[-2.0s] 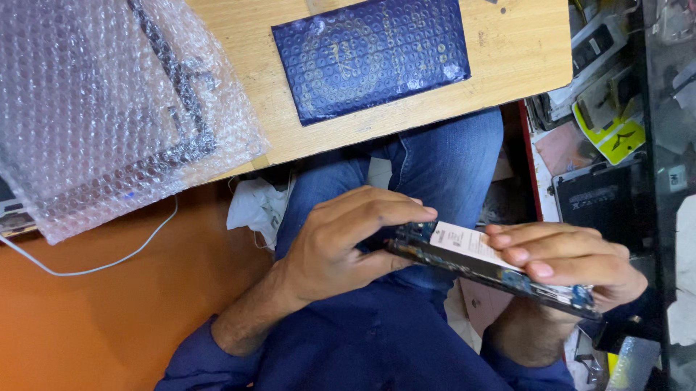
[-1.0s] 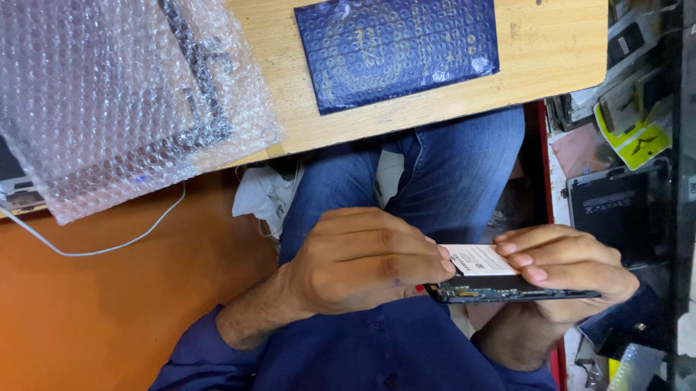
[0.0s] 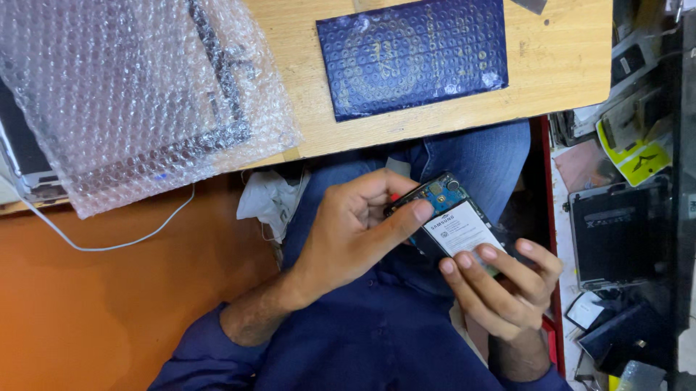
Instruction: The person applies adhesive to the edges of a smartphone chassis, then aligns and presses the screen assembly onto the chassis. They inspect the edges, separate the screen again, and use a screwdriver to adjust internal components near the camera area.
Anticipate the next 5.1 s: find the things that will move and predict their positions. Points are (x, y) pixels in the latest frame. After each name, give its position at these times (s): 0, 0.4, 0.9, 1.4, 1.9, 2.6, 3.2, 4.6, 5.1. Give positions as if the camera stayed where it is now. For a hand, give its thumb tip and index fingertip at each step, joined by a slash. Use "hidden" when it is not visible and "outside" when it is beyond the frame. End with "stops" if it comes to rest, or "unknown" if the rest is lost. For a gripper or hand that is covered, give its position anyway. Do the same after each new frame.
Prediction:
Samsung phone with exposed battery and circuit board: (455, 228) (448, 238) (469, 239) (481, 252) (478, 259) (478, 260) (469, 265) (455, 56) (427, 40)
left hand: (420, 209)/(429, 199) (429, 212)/(433, 206) (414, 213)/(436, 178) (421, 232)/(422, 204) (425, 232)/(419, 221) (428, 227)/(417, 215) (421, 236)/(422, 212) (364, 191)/(360, 200) (389, 206)/(379, 204)
right hand: (445, 262)/(444, 269) (489, 259)/(492, 218) (461, 257)/(470, 238) (460, 270)/(484, 250) (455, 276)/(492, 266) (454, 275)/(491, 263) (451, 281)/(483, 271) (483, 81)/(481, 42) (443, 48)/outside

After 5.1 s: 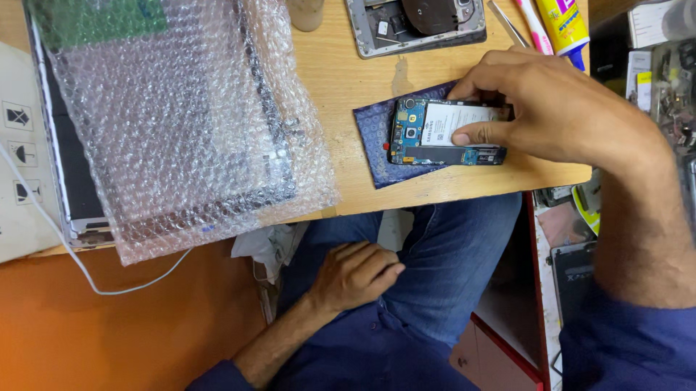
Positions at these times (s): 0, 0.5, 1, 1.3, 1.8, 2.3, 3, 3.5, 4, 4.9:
Samsung phone with exposed battery and circuit board: (449, 133) (450, 120) (441, 117) (446, 116) (453, 120) (440, 120) (455, 121) stops
silver phone chassis frame: (416, 17) (416, 17) (416, 17) (416, 17) (416, 17) outside (429, 2) outside outside (598, 166)
left hand: (400, 265)/(390, 261) (398, 164)/(409, 138) (406, 170)/(398, 147) (408, 170)/(403, 146) (412, 172)/(417, 138) (415, 172)/(414, 150) (422, 152)/(402, 112) (450, 118)/(397, 46) (442, 112)/(396, 36) (415, 86)/(409, 43)
right hand: (464, 141)/(459, 95) (463, 162)/(472, 94) (469, 155)/(465, 102) (472, 152)/(471, 97) (485, 147)/(484, 99) (360, 11)/outside (401, 13)/(425, 3) (400, 7)/outside outside (669, 227)/(666, 205)

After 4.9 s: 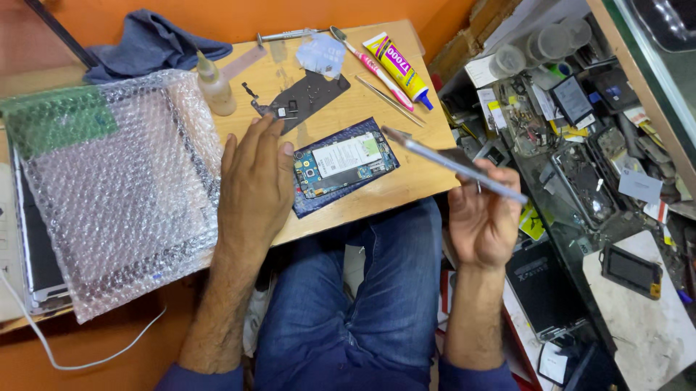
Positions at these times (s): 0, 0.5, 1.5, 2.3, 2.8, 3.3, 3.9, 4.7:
Samsung phone with exposed battery and circuit board: (344, 162) (344, 162) (344, 162) (344, 162) (329, 162) (322, 173) (375, 215) (385, 281)
silver phone chassis frame: (455, 165) (373, 249) (329, 152) (326, 162) (329, 161) (322, 172) (375, 213) (384, 275)
left hand: (289, 146)/(278, 121) (319, 232)/(329, 199) (314, 211)/(294, 145) (308, 206)/(293, 150) (302, 207)/(279, 154) (305, 226)/(274, 176) (344, 254)/(344, 234) (383, 294)/(380, 259)
right hand: (505, 190)/(496, 175) (436, 258)/(435, 255) (366, 173)/(351, 127) (372, 162)/(376, 149) (373, 167)/(372, 154) (356, 190)/(350, 154) (378, 237)/(379, 219) (384, 297)/(391, 271)

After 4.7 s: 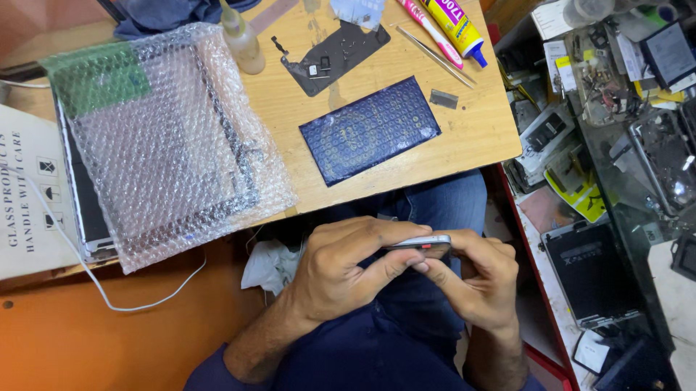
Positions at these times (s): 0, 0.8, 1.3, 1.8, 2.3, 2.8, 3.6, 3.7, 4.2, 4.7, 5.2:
Samsung phone with exposed battery and circuit board: (421, 247) (432, 286) (422, 278) (405, 268) (405, 270) (411, 288) (398, 267) (399, 270) (425, 262) (412, 244) (420, 261)
silver phone chassis frame: (421, 241) (437, 289) (422, 277) (402, 266) (403, 264) (411, 290) (401, 268) (402, 272) (430, 258) (416, 249) (428, 277)
left hand: (417, 259)/(418, 225) (383, 289)/(385, 269) (374, 277)/(375, 257) (360, 269)/(355, 248) (362, 271)/(357, 253) (376, 293)/(378, 273) (361, 274)/(362, 251) (359, 280)/(360, 253) (374, 269)/(374, 244) (376, 267)/(384, 254) (376, 279)/(371, 258)
right hand: (418, 262)/(428, 238) (450, 287)/(463, 275) (443, 282)/(457, 268) (427, 283)/(437, 257) (431, 281)/(441, 257) (435, 289)/(444, 276) (440, 265)/(446, 246) (443, 270)/(451, 254) (458, 259)/(475, 243) (458, 224)/(434, 204) (451, 268)/(462, 248)

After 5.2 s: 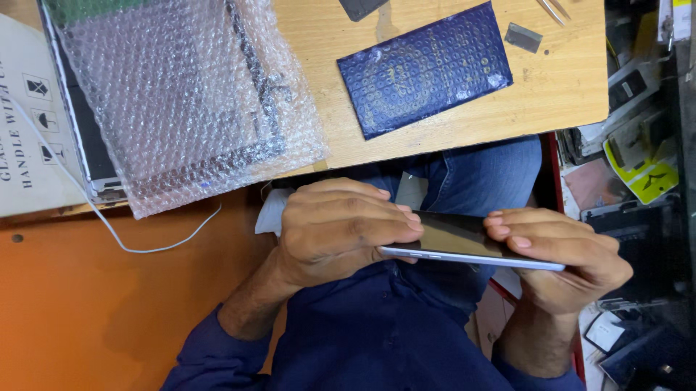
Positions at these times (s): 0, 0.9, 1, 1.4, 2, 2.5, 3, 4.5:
Samsung phone with exposed battery and circuit board: (465, 239) (444, 76) (442, 66) (438, 58) (430, 64) stops
silver phone chassis frame: (470, 256) (444, 76) (442, 66) (438, 58) (430, 64) stops
left hand: (414, 255)/(415, 231) (390, 97)/(355, 32) (410, 104)/(379, 32) (411, 109)/(384, 43) (411, 111)/(380, 49) (407, 115)/(373, 52) (399, 117)/(372, 43) outside
right hand: (501, 251)/(517, 229) (493, 54)/(496, 18) (483, 33)/outside outside outside outside outside outside

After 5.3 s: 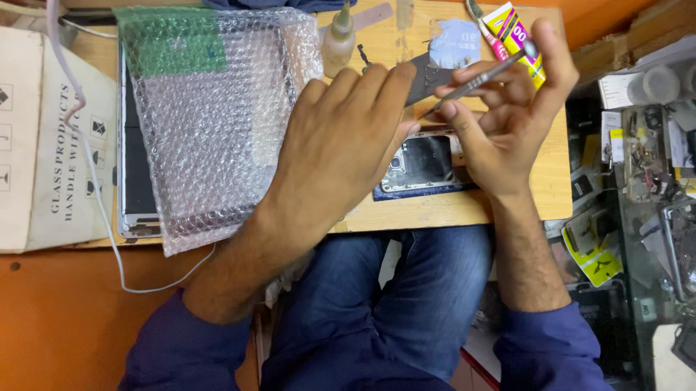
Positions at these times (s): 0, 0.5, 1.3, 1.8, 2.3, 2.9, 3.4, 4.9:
silver precision screwdriver: (481, 80) (435, 97) (422, 103) (416, 103) (420, 106) (458, 23) (472, 44) (427, 174)
left hand: (413, 134)/(401, 82) (400, 196)/(366, 134) (397, 194)/(364, 136) (398, 196)/(365, 137) (398, 196)/(366, 137) (408, 197)/(369, 136) (380, 176)/(367, 154) (386, 187)/(376, 175)
right hand: (447, 100)/(545, 39) (418, 119)/(483, 48) (406, 117)/(432, 69) (406, 119)/(434, 71) (412, 126)/(439, 78) (436, 54)/outside (436, 77)/outside (401, 184)/(467, 154)

